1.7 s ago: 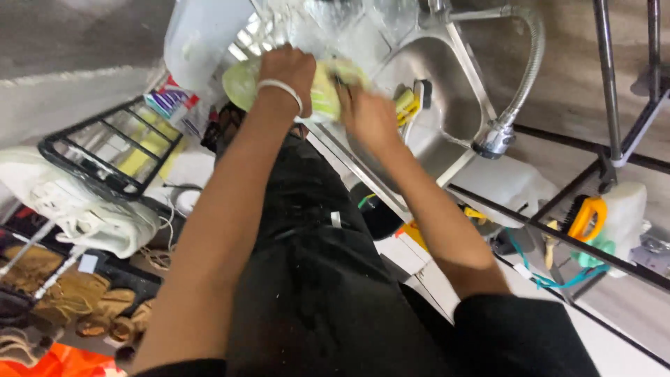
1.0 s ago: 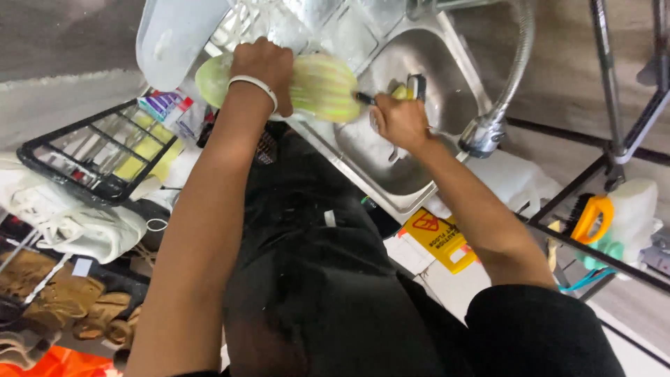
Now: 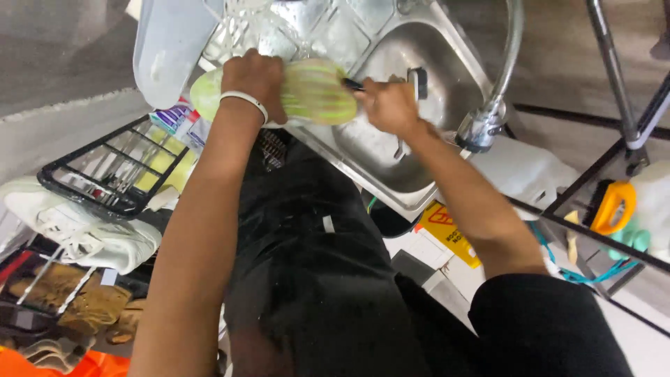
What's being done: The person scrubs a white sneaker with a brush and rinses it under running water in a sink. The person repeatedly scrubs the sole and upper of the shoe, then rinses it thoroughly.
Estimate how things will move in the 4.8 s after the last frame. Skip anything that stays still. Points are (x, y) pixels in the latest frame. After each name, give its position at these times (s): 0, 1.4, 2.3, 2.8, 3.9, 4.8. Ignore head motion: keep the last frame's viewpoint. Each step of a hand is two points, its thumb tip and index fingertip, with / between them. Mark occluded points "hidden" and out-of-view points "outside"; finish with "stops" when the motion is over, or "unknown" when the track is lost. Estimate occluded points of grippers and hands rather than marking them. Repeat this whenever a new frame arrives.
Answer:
white sneaker with yellow-green sole: (288, 91) (294, 110) (306, 77) (292, 91) (298, 84) (289, 60)
small black and orange brush: (358, 87) (439, 158) (365, 28) (321, 32) (274, 41) (311, 57)
left hand: (279, 116)/(273, 78) (262, 152)/(236, 95) (304, 127)/(261, 80) (300, 130)/(257, 82) (300, 130)/(257, 85) (296, 126)/(255, 78)
right hand: (354, 88)/(366, 87) (432, 155)/(442, 146) (338, 33)/(346, 48) (294, 37)/(309, 51) (258, 45)/(276, 60) (295, 60)/(311, 72)

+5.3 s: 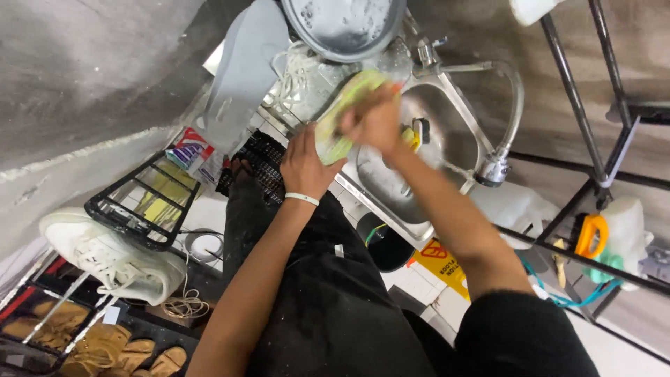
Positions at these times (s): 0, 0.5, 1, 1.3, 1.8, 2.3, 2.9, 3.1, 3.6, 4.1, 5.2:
white sneaker with yellow-green sole: (343, 115) (351, 115) (355, 111) (356, 113) (348, 115) (349, 122) (352, 120) (358, 117) (369, 118) (380, 122) (387, 97)
small black and orange brush: (364, 112) (389, 105) (360, 132) (364, 131) (370, 121) (395, 115) (395, 115) (374, 135) (471, 164) (474, 186) (363, 132)
left hand: (346, 160)/(312, 124) (348, 160)/(316, 124) (344, 156)/(315, 126) (348, 158)/(316, 126) (346, 161)/(316, 123) (344, 164)/(317, 123) (341, 163)/(316, 122) (339, 161)/(319, 124) (348, 167)/(324, 123) (357, 170)/(337, 120) (352, 147)/(339, 96)
right hand: (361, 103)/(362, 115) (377, 106)/(387, 119) (352, 125)/(361, 140) (358, 127)/(364, 138) (357, 115)/(370, 129) (379, 111)/(390, 121) (384, 112)/(391, 125) (362, 127)/(371, 139) (463, 156)/(466, 164) (463, 184)/(476, 178) (377, 126)/(374, 118)

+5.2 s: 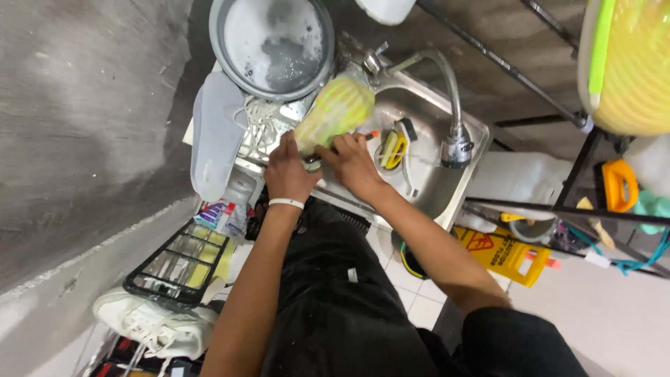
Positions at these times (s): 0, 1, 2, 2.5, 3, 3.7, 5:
white sneaker with yellow-green sole: (332, 115) (332, 121) (329, 115) (331, 115) (332, 115) (334, 126) (327, 137)
small black and orange brush: (333, 151) (333, 161) (326, 151) (323, 158) (333, 146) (344, 158) (341, 61)
left hand: (316, 169)/(288, 129) (315, 170)/(293, 133) (314, 167)/(291, 134) (300, 159)/(284, 130) (311, 166)/(285, 131) (308, 164)/(292, 135) (327, 164)/(285, 109)
right hand: (343, 141)/(339, 134) (334, 147)/(337, 148) (317, 148)/(321, 145) (315, 151)/(320, 150) (321, 138)/(326, 138) (332, 159)/(341, 158) (337, 71)/(331, 54)

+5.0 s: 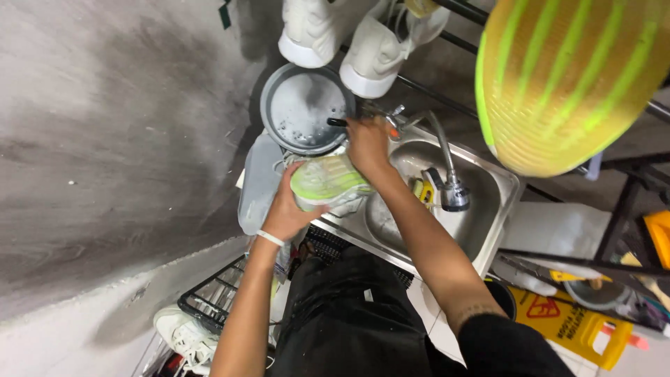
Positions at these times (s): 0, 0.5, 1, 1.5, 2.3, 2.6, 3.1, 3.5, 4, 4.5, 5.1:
white sneaker with yellow-green sole: (330, 183) (338, 179) (351, 188) (360, 194) (365, 205) (367, 199) (364, 205) (362, 198) (360, 200) (356, 202) (363, 198)
small black and orange brush: (354, 125) (343, 108) (368, 174) (384, 173) (383, 182) (390, 165) (388, 168) (385, 170) (384, 166) (375, 187) (392, 167)
left hand: (327, 205)/(299, 161) (325, 212)/(322, 160) (345, 210)/(357, 161) (351, 219)/(366, 175) (352, 225)/(366, 184) (352, 225)/(370, 177) (351, 228)/(365, 182) (353, 223)/(363, 177) (354, 214)/(368, 188) (352, 219)/(371, 192) (350, 220)/(369, 181)
right hand: (350, 132)/(347, 120) (334, 110)/(343, 111) (369, 151)/(374, 160) (371, 167)/(378, 171) (372, 168)/(386, 180) (388, 159)/(395, 171) (380, 158)/(391, 172) (381, 160)/(387, 175) (363, 185)/(377, 193) (367, 183)/(383, 183) (374, 171)/(394, 180)

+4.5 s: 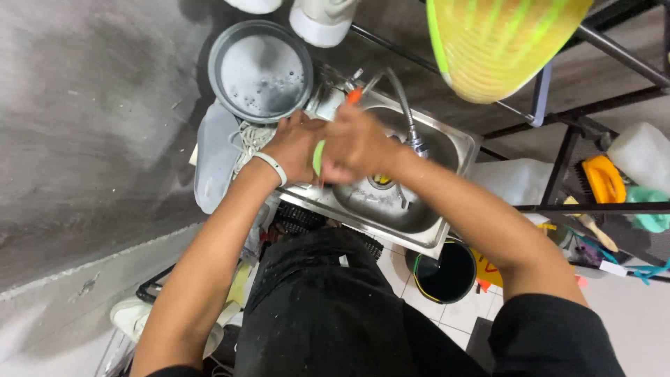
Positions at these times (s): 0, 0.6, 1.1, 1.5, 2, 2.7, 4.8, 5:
white sneaker with yellow-green sole: (319, 159) (327, 154) (316, 146) (324, 144) (310, 147) (292, 156) (293, 143) (290, 135)
small black and orange brush: (337, 136) (353, 113) (345, 122) (331, 106) (330, 117) (318, 136) (320, 154) (319, 144)
left hand: (317, 177)/(334, 148) (315, 178)/(331, 137) (311, 173)/(324, 137) (316, 169)/(325, 131) (303, 178)/(316, 137) (302, 180)/(306, 139) (281, 166)/(301, 127) (280, 167)/(302, 116)
right hand: (328, 131)/(345, 133) (334, 117)/(355, 127) (337, 120)/(348, 131) (314, 117)/(334, 119) (315, 123)/(334, 130) (308, 131)/(326, 136) (304, 168)/(314, 148) (315, 137)/(328, 153)

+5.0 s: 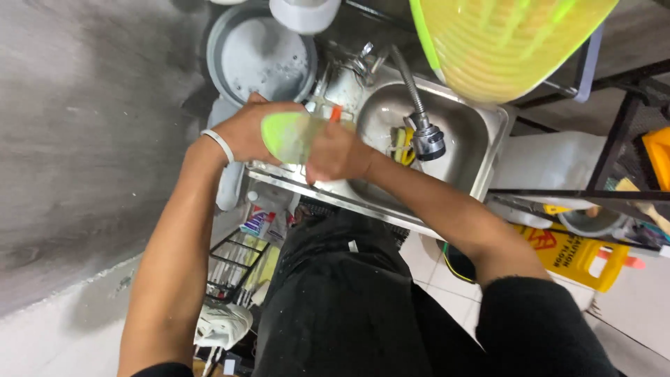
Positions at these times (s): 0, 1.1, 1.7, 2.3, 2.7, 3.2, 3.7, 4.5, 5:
white sneaker with yellow-green sole: (292, 137) (317, 137) (305, 138) (332, 169) (340, 177) (340, 179) (338, 179) (342, 177) (336, 173)
small black and orange brush: (323, 145) (336, 110) (321, 133) (357, 190) (345, 208) (345, 210) (351, 198) (343, 207) (350, 199)
left hand: (283, 171)/(303, 116) (303, 160)/(324, 124) (299, 172)/(317, 124) (323, 204)/(317, 166) (332, 206)/(327, 180) (335, 210)/(326, 178) (336, 214)/(326, 178) (328, 213)/(329, 177) (315, 204)/(331, 156)
right hand: (319, 137)/(334, 153) (325, 118)/(344, 125) (305, 123)/(324, 133) (349, 177)/(352, 190) (344, 187)/(349, 197) (353, 187)/(356, 196) (351, 181)/(357, 190) (348, 185)/(350, 198) (353, 202)/(351, 190)

